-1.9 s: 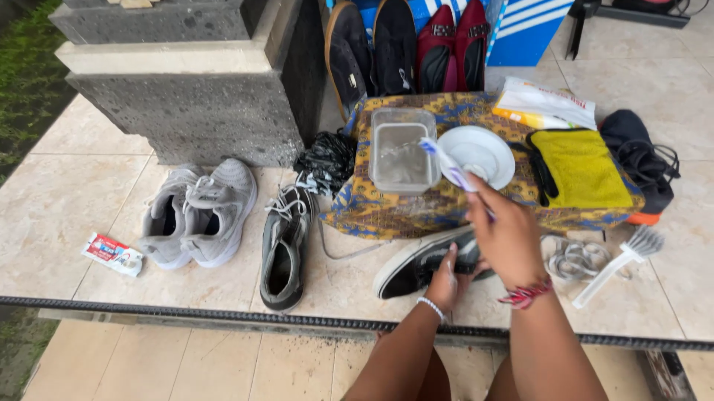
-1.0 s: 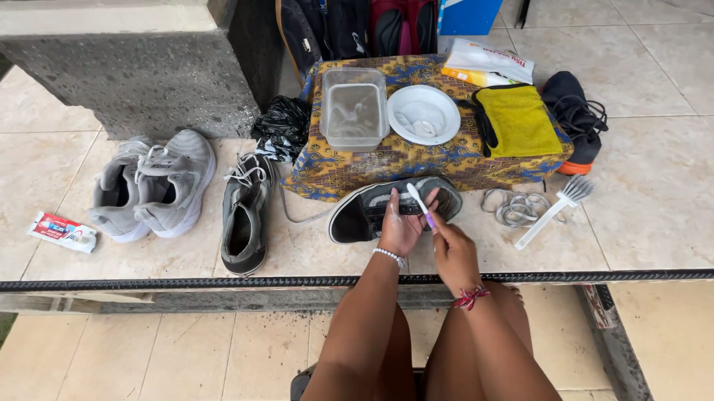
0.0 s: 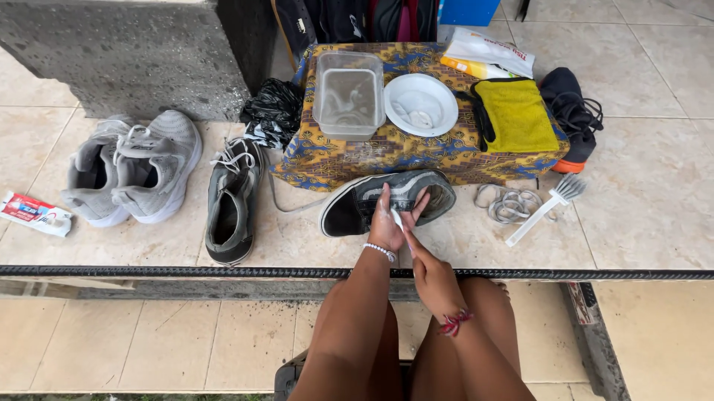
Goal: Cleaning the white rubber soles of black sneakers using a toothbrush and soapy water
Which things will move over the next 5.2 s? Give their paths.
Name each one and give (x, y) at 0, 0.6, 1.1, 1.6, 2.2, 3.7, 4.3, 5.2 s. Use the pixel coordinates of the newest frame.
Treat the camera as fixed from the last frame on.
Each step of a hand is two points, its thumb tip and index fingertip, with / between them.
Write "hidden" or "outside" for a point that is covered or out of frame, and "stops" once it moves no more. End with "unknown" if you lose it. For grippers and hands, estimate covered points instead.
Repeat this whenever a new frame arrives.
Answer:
purple and white toothbrush: (404, 231) (413, 214) (420, 206) (431, 210) (413, 219) (422, 188) (403, 211) (415, 206)
unlaced black sneaker with white stripe: (386, 202) (387, 204) (389, 203) (393, 203) (391, 201) (390, 200) (391, 195) (405, 193)
left hand: (386, 181)/(411, 179) (385, 181)/(409, 184) (389, 184)/(413, 184) (392, 188)/(416, 184) (391, 184)/(414, 183) (373, 185)/(416, 180) (377, 189)/(396, 208) (373, 190)/(411, 193)
right hand: (420, 260)/(404, 229) (425, 243)/(415, 212) (427, 233)/(420, 203) (436, 236)/(430, 204) (421, 251)/(414, 214) (428, 221)/(422, 186) (415, 244)/(403, 208) (422, 236)/(413, 218)

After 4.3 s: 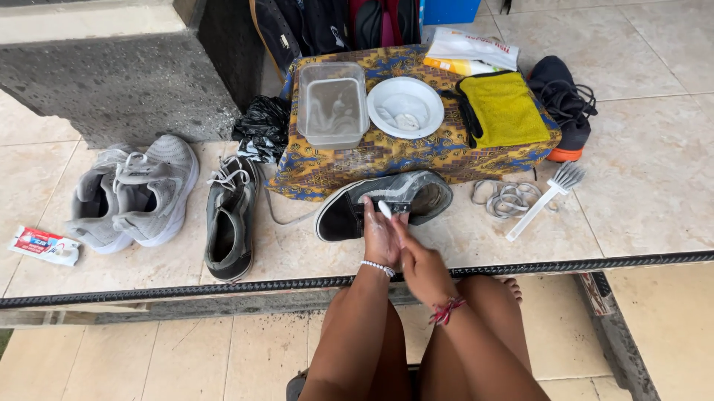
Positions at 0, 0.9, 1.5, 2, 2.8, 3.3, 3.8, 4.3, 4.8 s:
purple and white toothbrush: (392, 221) (404, 214) (422, 212) (423, 214) (396, 211) (410, 215) (399, 201) (396, 200) (390, 205)
unlaced black sneaker with white stripe: (383, 204) (396, 200) stops
left hand: (368, 198)/(389, 216) (364, 200)/(403, 200) (377, 199)/(400, 189) (369, 201)/(397, 190) (372, 207)/(402, 223) (362, 207)/(398, 202) (375, 207)/(408, 205) (378, 207)/(405, 213) (365, 206)/(398, 202)
right hand: (407, 253)/(392, 217) (414, 244)/(404, 226) (435, 237)/(424, 210) (431, 233)/(420, 205) (411, 232)/(394, 211) (419, 231)/(409, 204) (413, 226)/(399, 200) (409, 228)/(397, 200) (404, 231)/(391, 204)

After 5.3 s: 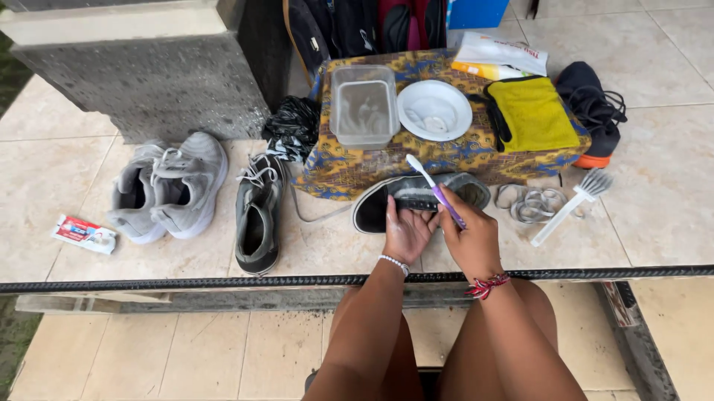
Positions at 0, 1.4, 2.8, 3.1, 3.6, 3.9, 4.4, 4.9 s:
purple and white toothbrush: (436, 190) (366, 109) (413, 201) (412, 200) (412, 197) (426, 201) (416, 203) (423, 203)
left hand: (392, 194)/(426, 187) (395, 192)/(428, 183) (413, 212)/(411, 202) (400, 204)/(398, 204) (386, 192)/(402, 190) (382, 190)/(400, 182) (383, 197)/(402, 191) (382, 194)/(402, 192)
right hand: (446, 205)/(439, 185) (381, 113)/(374, 114) (433, 211)/(418, 204) (429, 211)/(414, 203) (427, 209)/(411, 200) (442, 210)/(426, 203) (435, 217)/(415, 206) (440, 220)/(426, 214)

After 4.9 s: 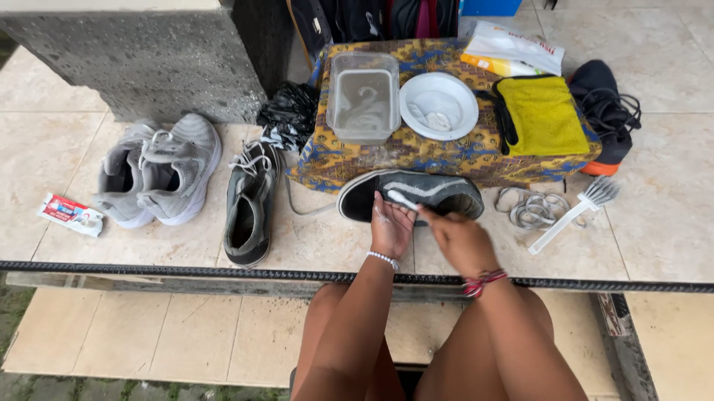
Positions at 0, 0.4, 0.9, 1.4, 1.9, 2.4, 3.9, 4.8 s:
purple and white toothbrush: (418, 208) (425, 216) (416, 219) (404, 201) (399, 199) (404, 194) (424, 219) (447, 215)
left hand: (378, 193)/(399, 192) (378, 190)/(400, 187) (384, 191)/(399, 188) (383, 191)/(395, 189) (382, 196)/(394, 202) (381, 191)/(398, 200) (383, 195)/(400, 196) (396, 195)/(403, 201)
right hand: (435, 228)/(421, 220) (443, 233)/(426, 220) (434, 238)/(418, 223) (418, 223)/(404, 210) (413, 218)/(400, 204) (418, 223)/(405, 196) (440, 234)/(424, 222) (463, 228)/(450, 215)

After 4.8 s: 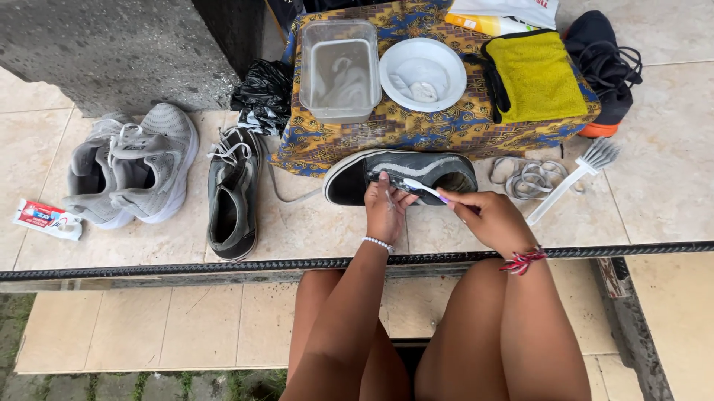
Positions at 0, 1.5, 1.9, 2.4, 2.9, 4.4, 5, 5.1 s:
purple and white toothbrush: (437, 195) (450, 203) (446, 207) (446, 207) (439, 201) (437, 202) (422, 195) (413, 194)
left hand: (384, 176)/(392, 181) (388, 177)/(392, 179) (387, 177)/(390, 182) (393, 174)/(397, 179) (391, 175)/(398, 181) (395, 178)/(397, 176) (406, 185)/(397, 176) (408, 183)/(399, 176)
right hand: (454, 207)/(440, 194) (465, 218)/(450, 200) (458, 218)/(446, 204) (457, 224)/(449, 209) (448, 213)/(440, 201) (450, 218)/(441, 184) (436, 207)/(424, 195) (424, 210)/(414, 202)

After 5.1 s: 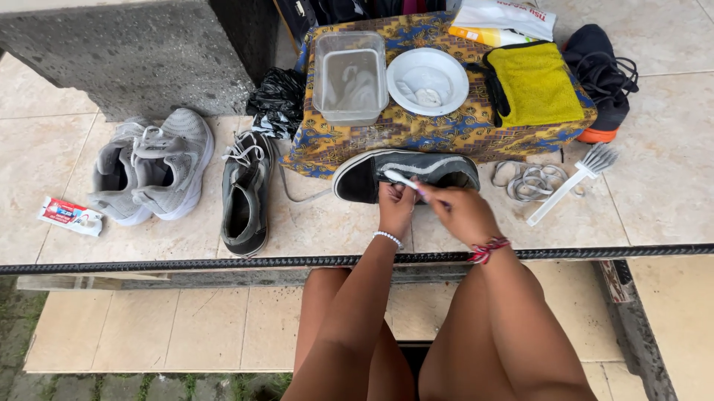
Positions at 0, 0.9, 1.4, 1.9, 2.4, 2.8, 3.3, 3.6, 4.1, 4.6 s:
purple and white toothbrush: (417, 187) (447, 184) (441, 194) (432, 198) (429, 189) (439, 170) (385, 110) (366, 90) (425, 156) (417, 196)
unlaced black sneaker with white stripe: (405, 177) (411, 182) (411, 184) (409, 181) (409, 183) (408, 182) (394, 186) (394, 183) (408, 192) (409, 192)
left hand: (413, 181)/(404, 174) (421, 183)/(429, 173) (420, 205)/(417, 187) (425, 201)/(417, 185) (422, 204)/(416, 185) (419, 194)/(419, 184) (396, 177)/(394, 175) (395, 173)/(394, 174) (406, 178)/(406, 177) (399, 176)/(406, 173)
right hand: (428, 201)/(419, 194) (454, 198)/(446, 181) (449, 206)/(440, 191) (442, 210)/(432, 194) (435, 202)/(428, 184) (445, 183)/(441, 165) (403, 126)/(401, 131) (378, 95)/(385, 104) (442, 174)/(427, 148) (433, 212)/(416, 194)

